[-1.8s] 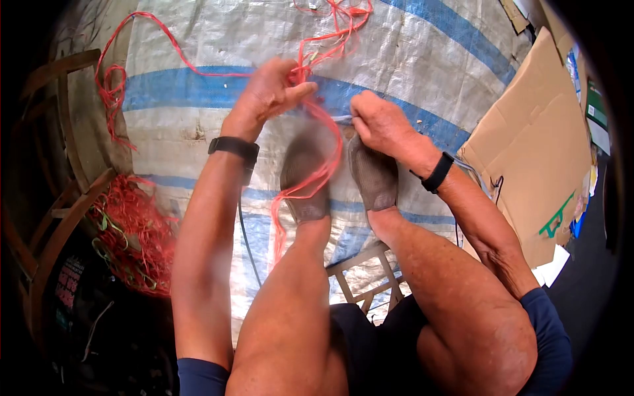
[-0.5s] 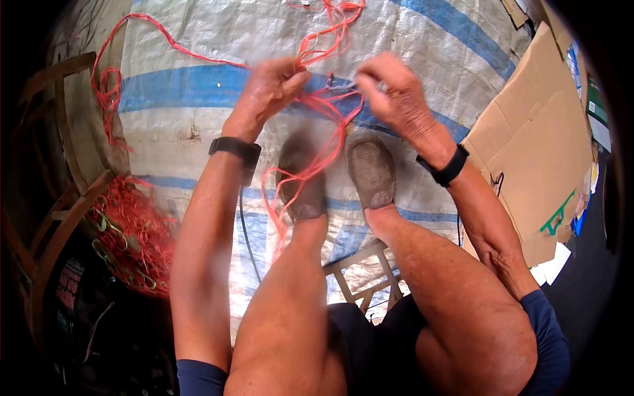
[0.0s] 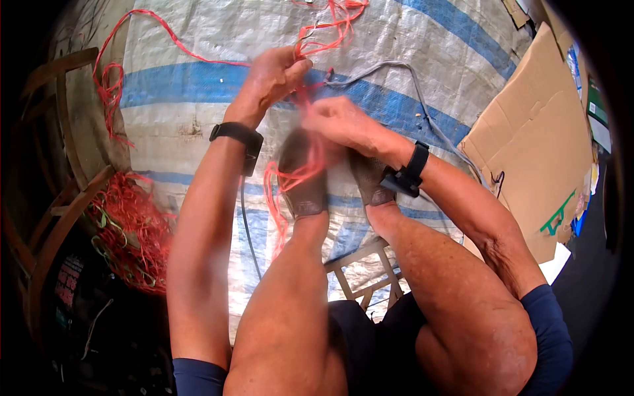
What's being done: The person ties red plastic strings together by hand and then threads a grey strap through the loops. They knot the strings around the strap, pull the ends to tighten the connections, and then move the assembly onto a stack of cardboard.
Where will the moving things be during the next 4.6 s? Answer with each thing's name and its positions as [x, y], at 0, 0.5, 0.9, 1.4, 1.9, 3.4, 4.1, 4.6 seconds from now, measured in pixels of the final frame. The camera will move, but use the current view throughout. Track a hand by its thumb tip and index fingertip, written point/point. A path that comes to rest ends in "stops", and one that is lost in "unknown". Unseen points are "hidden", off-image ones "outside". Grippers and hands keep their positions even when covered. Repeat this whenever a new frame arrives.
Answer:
knotted red plastic strings: [302, 84] [297, 70] [307, 56] [316, 47] [323, 42] [292, 67] [293, 76] [288, 79]
left hand: [310, 60]/[306, 63] [305, 63]/[294, 65] [303, 61]/[294, 64] [306, 59]/[298, 62] [306, 58]/[299, 61] [290, 85]/[277, 56] [284, 97]/[282, 99] [290, 105]/[285, 98]
right hand: [308, 121]/[313, 126] [292, 146]/[311, 135] [326, 21]/[351, 40] outside outside [308, 50]/[292, 33] [303, 53]/[308, 49] [320, 60]/[310, 46]

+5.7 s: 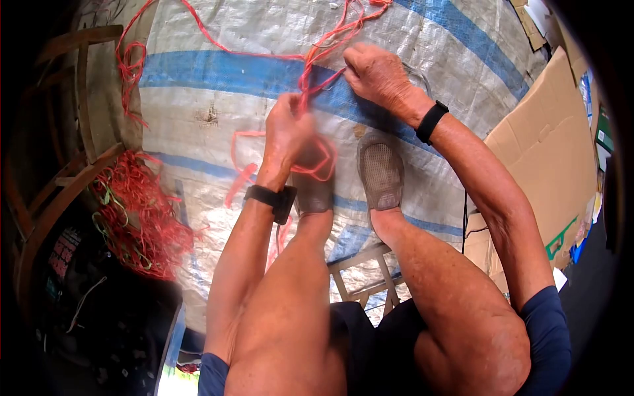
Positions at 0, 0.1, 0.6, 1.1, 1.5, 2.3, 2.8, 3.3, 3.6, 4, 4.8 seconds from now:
knotted red plastic strings: [307, 75] [307, 74] [311, 77] [315, 90] [314, 93] [315, 95] [313, 96] [320, 90] [314, 92] [321, 88] [318, 74]
grey strap: [422, 79] [423, 78] [418, 97] [421, 82] [417, 80] [420, 75] [418, 73] [409, 76] [420, 82] stops
left hand: [305, 110]/[299, 96] [305, 109]/[302, 100] [309, 108]/[307, 108] [306, 116]/[307, 119] [272, 165]/[276, 169] [252, 262]/[258, 266] [224, 277]/[230, 281] [238, 287]/[234, 285] [229, 233]/[218, 222] [290, 69]/[294, 42] [283, 69]/[283, 69]
right hand: [352, 67]/[353, 59] [355, 64]/[357, 58] [318, 104]/[310, 89] [329, 78]/[329, 75] [329, 75]/[326, 72] [330, 82]/[325, 81] [329, 85]/[324, 81] [332, 76]/[324, 72] [332, 78]/[325, 73] [344, 83]/[327, 69] [362, 69]/[361, 67]

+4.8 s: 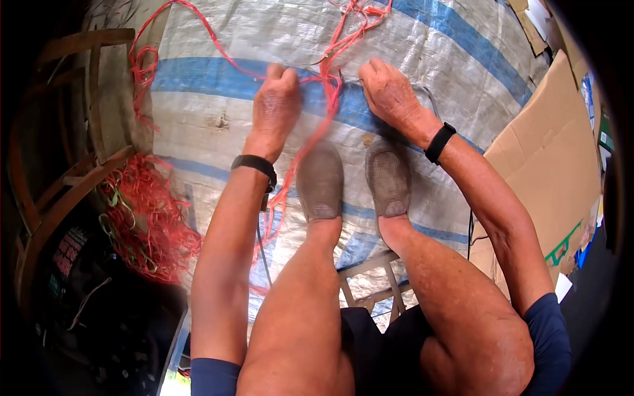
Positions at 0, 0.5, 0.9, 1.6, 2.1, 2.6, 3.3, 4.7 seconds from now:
knotted red plastic strings: [328, 83] [333, 83] [332, 86] [333, 84] [334, 85] [333, 84] [304, 85] [315, 83]
left hand: [294, 78]/[294, 78] [295, 87]/[297, 82] [313, 90]/[316, 79] [304, 85]/[300, 83] [336, 102]/[315, 81] [314, 92]/[303, 80] [211, 88]/[206, 88] [162, 101]/[159, 87]
right hand: [370, 78]/[370, 76] [376, 70]/[377, 66] [367, 78]/[361, 73] [371, 72]/[372, 68] [369, 77]/[371, 72] [371, 81]/[377, 73] [374, 85]/[377, 74] [410, 87]/[413, 87]

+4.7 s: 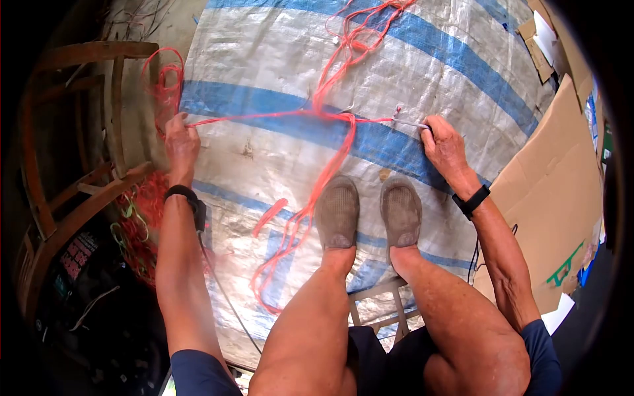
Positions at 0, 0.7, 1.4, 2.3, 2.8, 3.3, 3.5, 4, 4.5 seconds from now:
knotted red plastic strings: [335, 116] [328, 113] [348, 127] stops
grey strap: [436, 131] [436, 132] [482, 177] stops
thin black wire: [513, 231] [513, 231] [513, 231] [507, 228] [510, 238] [509, 230] [505, 226] [502, 244] [496, 236]
left hand: [187, 123]/[184, 109] [194, 141]/[189, 114] [424, 389]/[435, 369] outside outside [516, 390]/[520, 394] [520, 383]/[524, 388] [521, 383]/[521, 389] [519, 382]/[517, 391]
right hand: [425, 126]/[428, 126] [440, 145]/[446, 131] [497, 253]/[502, 248] [510, 254]/[513, 244] [500, 262]/[508, 248] [503, 249]/[508, 239] [506, 241]/[507, 233] [493, 260]/[496, 257] [493, 262]/[496, 255]

